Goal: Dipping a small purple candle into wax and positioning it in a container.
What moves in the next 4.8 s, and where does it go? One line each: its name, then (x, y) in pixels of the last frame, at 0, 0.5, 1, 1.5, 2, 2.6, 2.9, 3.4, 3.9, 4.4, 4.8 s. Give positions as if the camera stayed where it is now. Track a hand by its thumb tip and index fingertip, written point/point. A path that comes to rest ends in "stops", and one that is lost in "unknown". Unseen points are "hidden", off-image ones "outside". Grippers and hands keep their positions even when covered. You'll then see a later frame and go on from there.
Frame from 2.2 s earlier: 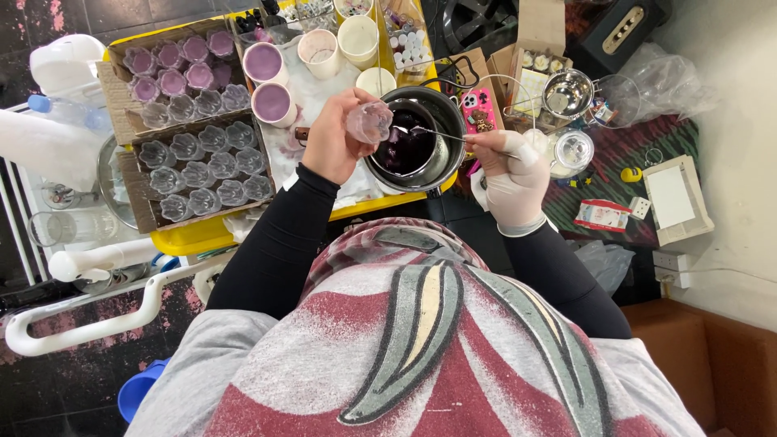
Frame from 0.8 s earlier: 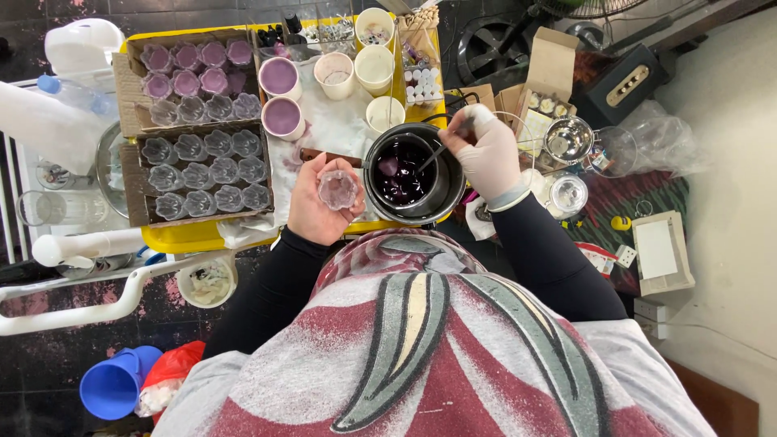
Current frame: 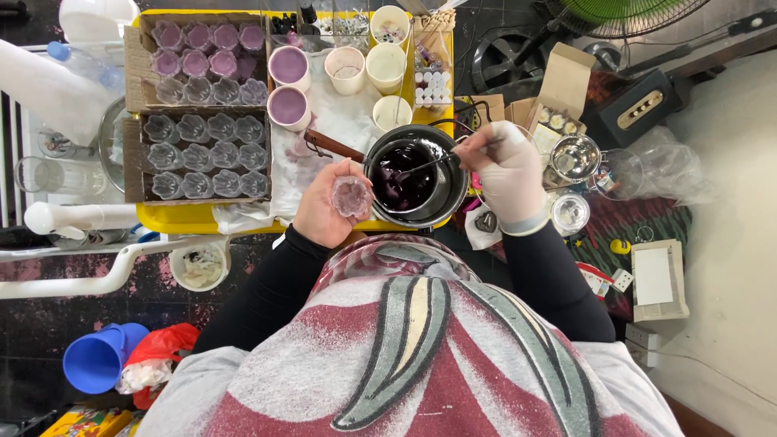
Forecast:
clear flower-shaped plastic cup: (351, 197) (343, 183) (324, 179) (324, 173) (325, 177) (325, 179) (326, 181) (327, 178) (336, 172) (333, 174) (336, 167)
long thin metal spoon: (435, 161) (447, 158) (434, 157) (426, 168) hidden hidden hidden (452, 149) (454, 156) stops
left hand: (341, 162)/(357, 181) (338, 150)/(353, 171) (318, 144)/(330, 161) (320, 137)/(331, 155) (321, 143)/(332, 160) (321, 149)/(334, 164) (321, 147)/(332, 164) (325, 147)/(335, 165) (335, 140)/(345, 160) (329, 142)/(340, 159) (327, 127)/(343, 150)
right hand: (462, 149)/(473, 145) (456, 147)/(466, 147) (444, 137)/(453, 135) (424, 140)/(424, 135) (410, 131)/(412, 116) (408, 134)/(397, 124) (409, 133)/(406, 125) (502, 110)/(508, 105) (512, 127)/(506, 127) (515, 148)/(505, 141) (520, 147)/(511, 140)

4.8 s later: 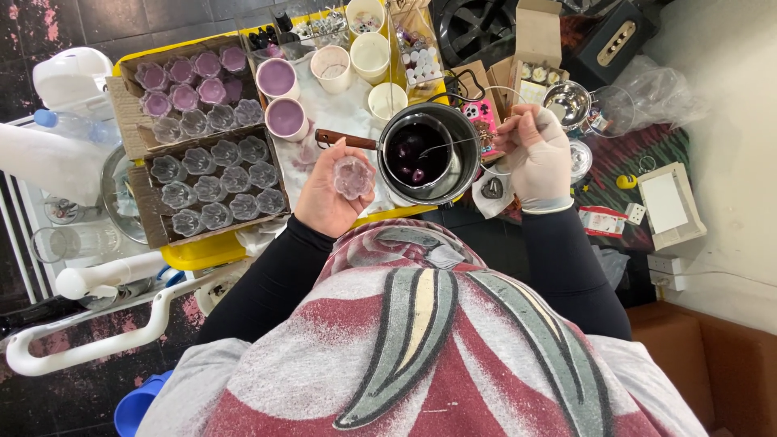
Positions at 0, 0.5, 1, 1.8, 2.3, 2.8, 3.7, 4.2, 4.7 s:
clear flower-shaped plastic cup: (353, 177) (379, 152) (391, 145) (385, 142) (390, 146) (396, 143) (406, 136) stops
long thin metal spoon: (461, 141) (475, 136) (417, 178) (416, 163) (422, 169) (424, 181) (426, 168) (429, 163) (444, 155)
left hand: (336, 140)/(356, 159) (349, 123)/(376, 133) (367, 107)/(397, 108) (346, 106)/(376, 119) (354, 108)/(381, 121) (364, 104)/(390, 120) (377, 94)/(402, 111) (376, 94)/(401, 109) (366, 96)/(401, 106)
right hand: (532, 115)/(520, 110) (598, 145)/(562, 143) (430, 249)/(431, 213) (439, 200)/(442, 196) (443, 191)/(451, 193) (440, 227)/(448, 218) (431, 215)/(440, 203) (438, 216)/(448, 198) (453, 207)/(463, 185)

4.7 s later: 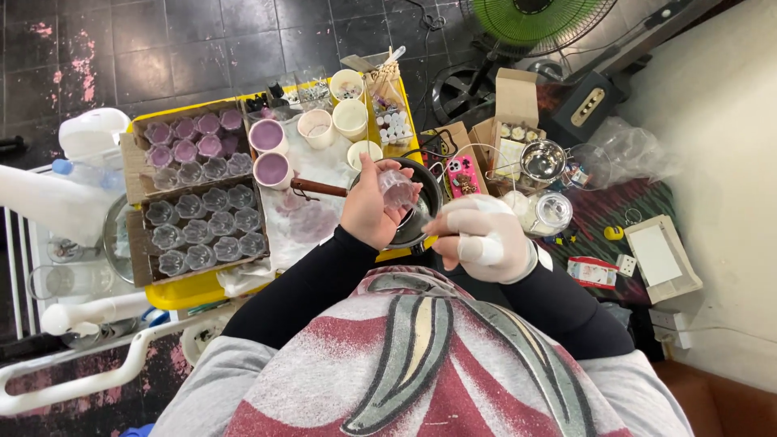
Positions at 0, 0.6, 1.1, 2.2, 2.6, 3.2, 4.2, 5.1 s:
clear flower-shaped plastic cup: (396, 188) (401, 190) (401, 191) (382, 178) (384, 176) (385, 177) (386, 184) (387, 192)
long thin metal spoon: (425, 216) (422, 212) (421, 225) (422, 209) (409, 206) (406, 214) (428, 213) (410, 217)
left hand: (361, 158)/(393, 167) (363, 157)/(399, 167) (366, 159)/(397, 170) (352, 156)/(369, 159) (364, 162)/(371, 160) (364, 161)/(372, 159) (372, 156)/(389, 161) (376, 160)/(384, 165)
right hand: (433, 262)/(440, 243) (434, 249)/(434, 235) (433, 281)/(435, 263) (433, 239)/(438, 229) (416, 256)/(415, 243) (408, 270)/(409, 255) (446, 267)/(458, 250) (420, 258)/(425, 245)

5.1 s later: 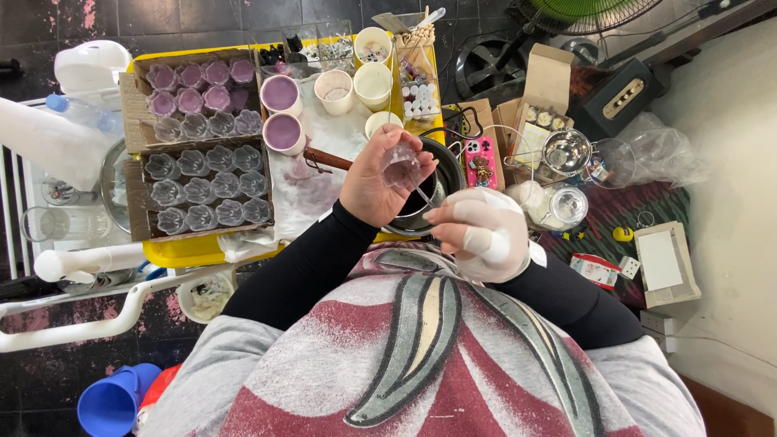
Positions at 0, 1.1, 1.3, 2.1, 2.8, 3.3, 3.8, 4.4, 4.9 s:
left hand: (392, 132)/(401, 139) (385, 140)/(393, 136) (385, 139)/(395, 135) (385, 137)/(394, 117) (388, 140)/(401, 123) (385, 137)/(399, 122) (386, 133)/(402, 125) (394, 143)/(406, 136) (397, 144)/(409, 136)
right hand: (430, 242)/(438, 229) (449, 218)/(454, 215) (430, 231)/(436, 222) (451, 251)/(461, 237) (432, 243)/(443, 224) (432, 236)/(443, 219) (421, 256)/(428, 234) (445, 242)/(453, 224) (434, 252)/(438, 236)

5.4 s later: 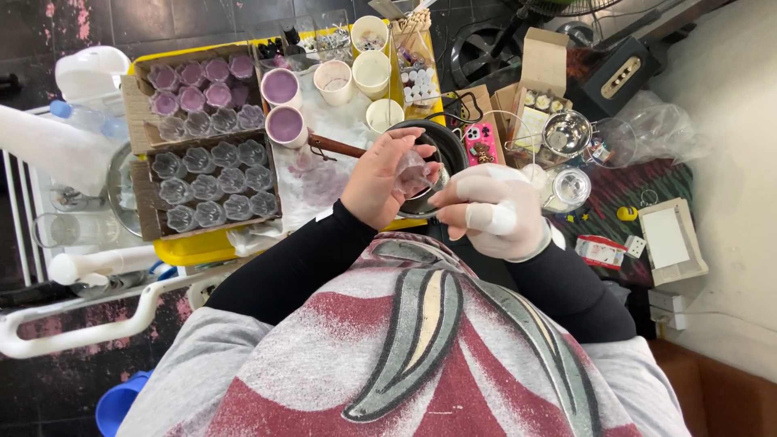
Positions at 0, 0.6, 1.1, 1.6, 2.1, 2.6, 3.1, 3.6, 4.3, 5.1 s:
clear flower-shaped plastic cup: (412, 172) (411, 166) (420, 156) (421, 161) (416, 162) (414, 161) (418, 164) (417, 162) (415, 160) (403, 159)
long thin metal spoon: (433, 188) (436, 207) (462, 198) (440, 203) (439, 200) (432, 215) (435, 201) (441, 194) (441, 188) (426, 195)
left hand: (404, 139)/(414, 133) (402, 128)/(415, 130) (409, 121)/(435, 128) (419, 128)/(438, 135) (411, 131)/(429, 134) (411, 130)/(425, 133) (412, 130)/(427, 134) (410, 127)/(424, 131) (404, 126)/(418, 134) (398, 128)/(413, 134)
right hand: (436, 235)/(444, 212) (455, 266)/(461, 246) (485, 264)/(490, 240) (425, 255)/(438, 239) (432, 243)/(442, 234) (432, 271)/(442, 259) (427, 254)/(438, 239) (435, 233)/(447, 221) (433, 224)/(442, 212) (437, 229)/(444, 221)

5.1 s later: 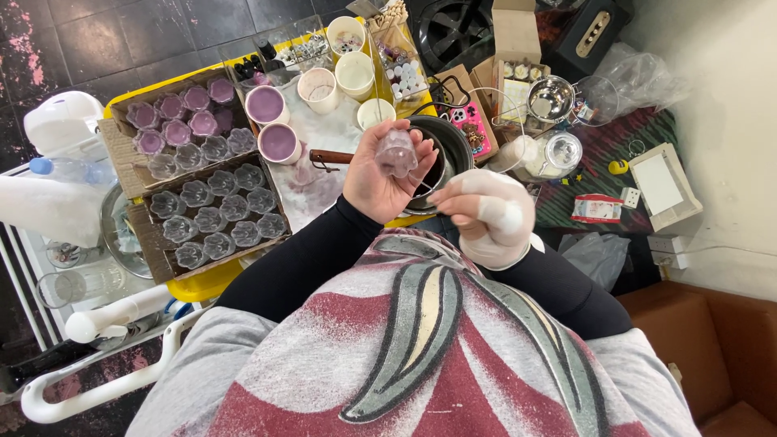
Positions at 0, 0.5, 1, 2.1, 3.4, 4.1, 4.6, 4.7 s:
clear flower-shaped plastic cup: (396, 153) (408, 144) (402, 149) (406, 151) (409, 150) (413, 151) stops
long thin metal spoon: (426, 185) (447, 173) (429, 179) (429, 189) (436, 175) (444, 175) (446, 180) (442, 187)
left hand: (385, 122)/(402, 126) (383, 119)/(408, 108) (389, 119)/(412, 113) (392, 119)/(411, 114) (391, 117)/(412, 118) stops
right hand: (443, 216)/(448, 207) (469, 216)/(474, 204) (425, 236)/(432, 218) (429, 245)/(437, 226) (433, 233)/(440, 211) (439, 228)/(447, 207) (449, 229)/(456, 212) (442, 240)/(449, 222)

